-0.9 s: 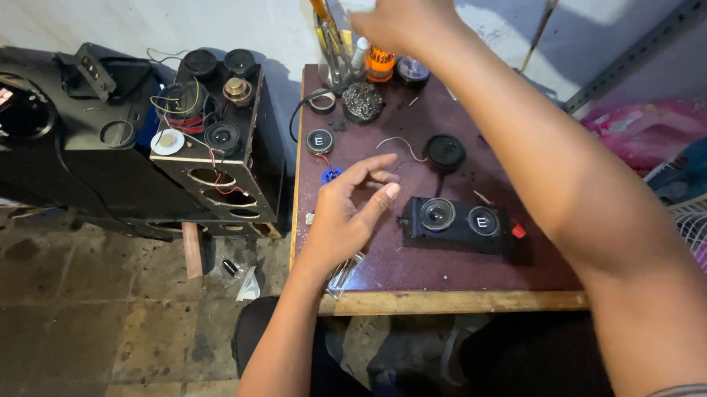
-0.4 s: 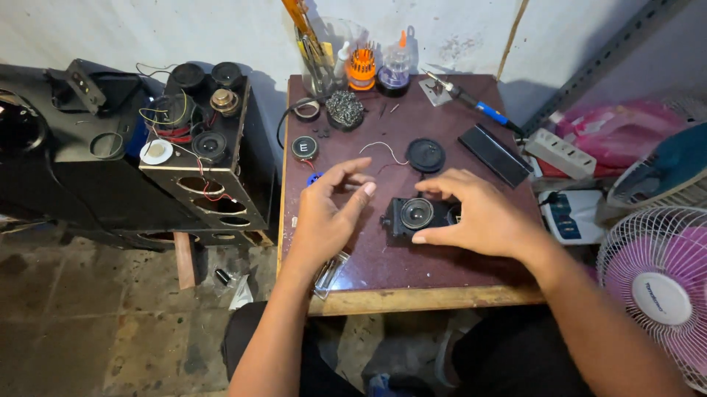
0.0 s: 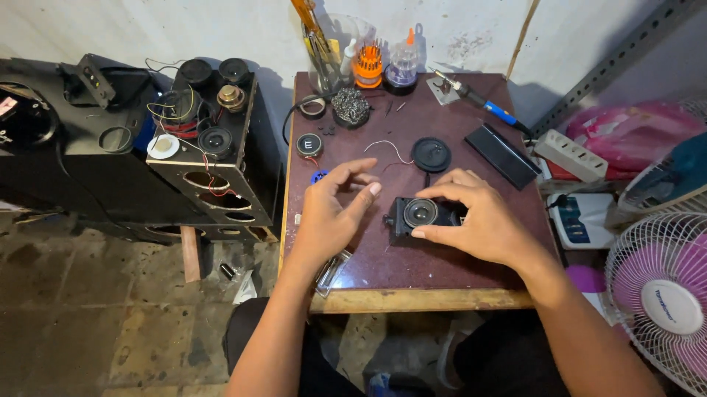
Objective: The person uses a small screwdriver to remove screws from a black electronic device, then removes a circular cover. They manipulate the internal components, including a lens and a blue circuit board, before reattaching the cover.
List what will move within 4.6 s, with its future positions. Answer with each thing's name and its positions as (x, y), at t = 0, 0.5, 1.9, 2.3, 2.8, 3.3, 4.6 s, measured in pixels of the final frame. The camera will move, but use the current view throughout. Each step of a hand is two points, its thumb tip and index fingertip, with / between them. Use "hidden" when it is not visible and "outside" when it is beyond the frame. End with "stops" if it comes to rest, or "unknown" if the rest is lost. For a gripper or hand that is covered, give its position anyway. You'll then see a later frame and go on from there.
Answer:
small round silver-rimmed speaker driver: (421, 213) (432, 215) stops
left hand: (379, 189)/(377, 163) (399, 202)/(403, 197) (407, 205)/(412, 202) (412, 208)/(416, 207) (414, 210)/(414, 208) (413, 211)/(406, 211) (414, 208)/(420, 212)
right hand: (420, 237)/(419, 198) (428, 237)/(428, 194) (422, 241)/(436, 197) stops

